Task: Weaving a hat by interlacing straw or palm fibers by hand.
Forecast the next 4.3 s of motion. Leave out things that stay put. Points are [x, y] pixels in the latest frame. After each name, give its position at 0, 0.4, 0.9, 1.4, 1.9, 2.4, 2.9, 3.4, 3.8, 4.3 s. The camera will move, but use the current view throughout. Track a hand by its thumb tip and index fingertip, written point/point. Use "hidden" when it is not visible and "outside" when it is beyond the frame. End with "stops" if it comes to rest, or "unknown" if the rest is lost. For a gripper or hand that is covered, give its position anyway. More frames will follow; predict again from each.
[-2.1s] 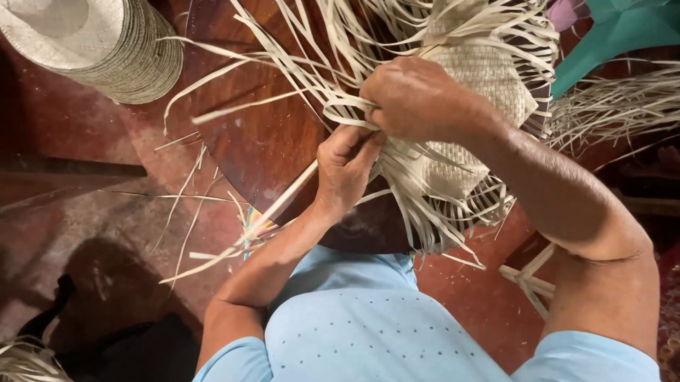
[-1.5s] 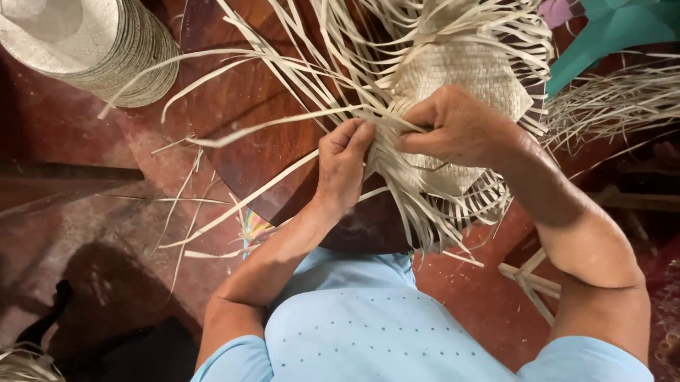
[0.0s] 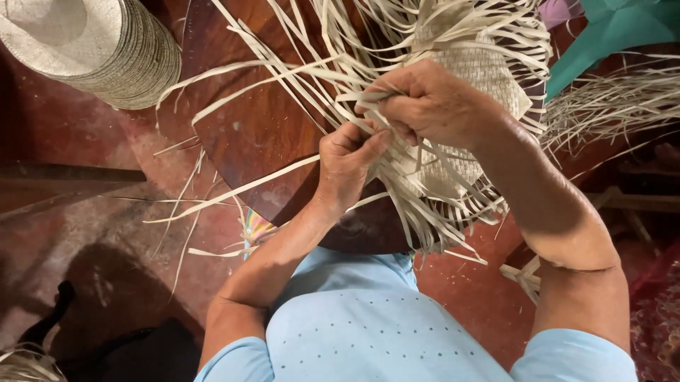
left hand: [386, 135]/[386, 138] [379, 127]/[385, 129] [389, 130]/[381, 148] [391, 114]/[396, 128] [394, 117]/[398, 123] [394, 133]/[398, 135] [381, 119]/[384, 124] [386, 120]/[391, 119] [386, 118]/[394, 125] [387, 111]/[391, 125]
right hand: [376, 107]/[364, 121] [375, 111]/[377, 114] [362, 101]/[378, 107] [404, 155]/[414, 162] [420, 144]/[425, 160] [400, 104]/[383, 116] [392, 106]/[397, 112] [377, 93]/[396, 102] [379, 90]/[390, 99] [405, 146]/[429, 151]

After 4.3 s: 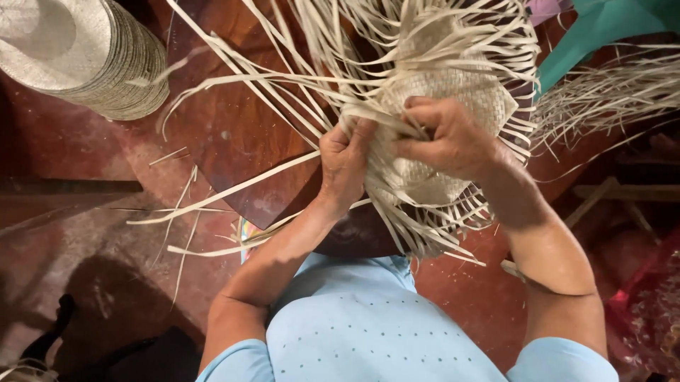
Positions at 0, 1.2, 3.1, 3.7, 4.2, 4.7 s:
partly woven straw hat: [440, 106] [428, 110] [421, 117] [425, 117] [422, 116] [426, 122]
left hand: [372, 117]/[377, 130] [261, 61]/[279, 56] [256, 41]/[246, 16] [380, 257]/[358, 263] [363, 334]/[356, 324] [302, 164]/[321, 170]
right hand: [392, 151]/[416, 156] [395, 195]/[404, 205] [357, 202]/[366, 205] [352, 202]/[370, 210] [349, 201]/[368, 204] [350, 211]/[371, 216]

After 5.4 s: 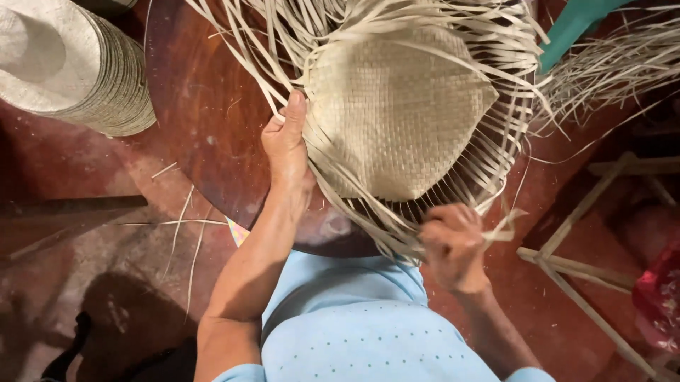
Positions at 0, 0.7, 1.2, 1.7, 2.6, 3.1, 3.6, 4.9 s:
partly woven straw hat: [398, 101] [405, 97] [400, 97] [396, 99] [403, 101] [400, 104] [398, 107] [374, 93]
left hand: [301, 97]/[307, 112] [352, 162]/[336, 104] [354, 174]/[347, 131] [357, 177]/[353, 126] unknown
right hand: [409, 234]/[427, 239] [386, 188]/[440, 139] [377, 202]/[417, 140] [378, 179]/[387, 146] [378, 174]/[394, 142] [376, 183]/[388, 149] [381, 187]/[391, 153] [514, 165]/[505, 157]

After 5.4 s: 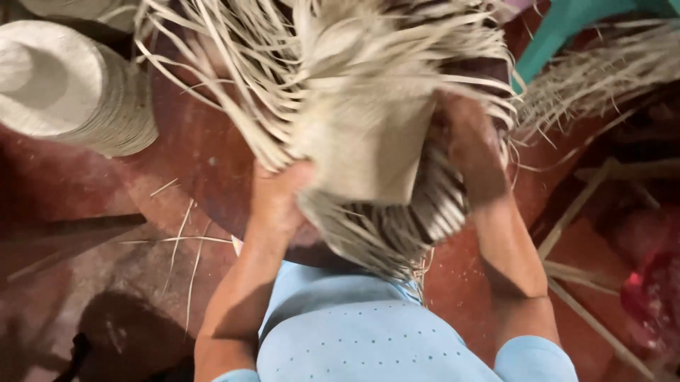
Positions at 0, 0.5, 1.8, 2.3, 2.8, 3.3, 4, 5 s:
partly woven straw hat: [361, 106] [372, 75] [368, 100] [375, 103] [380, 100] [374, 97] [369, 92] [373, 90]
left hand: [316, 170]/[301, 136] [364, 136]/[359, 122] [339, 142]/[333, 125] [335, 119]/[341, 131] [334, 121]/[334, 140] [313, 149]/[315, 162] [315, 163]/[312, 167] [332, 174]/[334, 173]
right hand: [435, 102]/[432, 88] [426, 71]/[445, 44] [332, 131]/[321, 121] [257, 266]/[257, 263] [364, 173]/[396, 200] [328, 180]/[368, 212] [342, 179]/[364, 212] [308, 170]/[327, 173]

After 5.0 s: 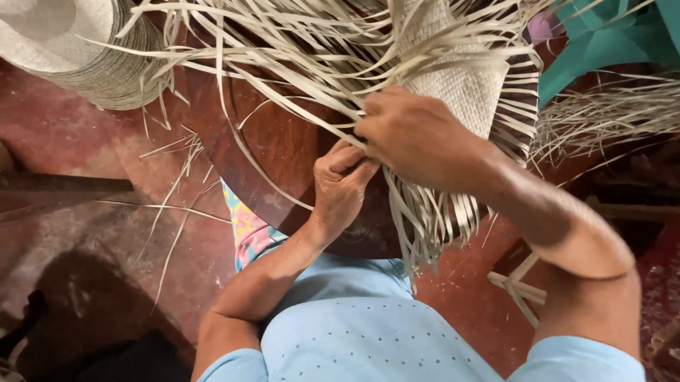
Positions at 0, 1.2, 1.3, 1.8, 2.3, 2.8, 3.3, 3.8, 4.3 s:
left hand: [379, 157]/[383, 156] [376, 149]/[381, 139] [371, 144]/[379, 138] [382, 155]/[385, 153] [379, 144]/[385, 138] [382, 141]/[386, 137] [395, 147]/[393, 145] [385, 145]/[382, 158] [377, 134]/[384, 127]
right hand: [360, 148]/[377, 155] [355, 128]/[377, 142] [378, 144]/[395, 149] [375, 167]/[371, 164] [401, 168]/[431, 167] [406, 162]/[403, 166] [375, 130]/[356, 146] [360, 123]/[381, 133] [402, 153]/[426, 162]

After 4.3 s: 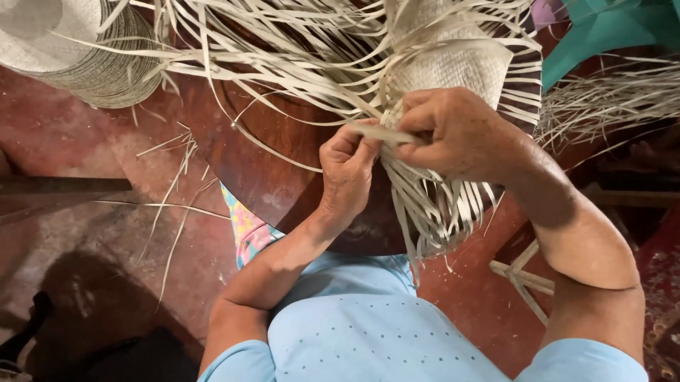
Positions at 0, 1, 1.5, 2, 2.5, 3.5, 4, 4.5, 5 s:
left hand: [376, 132]/[383, 125] [384, 141]/[388, 137] [386, 142]/[390, 140] [395, 151]/[397, 139] [379, 135]/[381, 152] [377, 128]/[383, 133] [383, 136]/[382, 143] [383, 138]/[391, 136] [385, 140]/[377, 160]
right hand: [402, 152]/[426, 161] [433, 159]/[453, 174] [416, 166]/[426, 161] [392, 132]/[401, 155] [388, 113]/[403, 128] [400, 160]/[419, 172] [416, 165]/[435, 150] [409, 164]/[427, 178] [382, 148]/[376, 151]

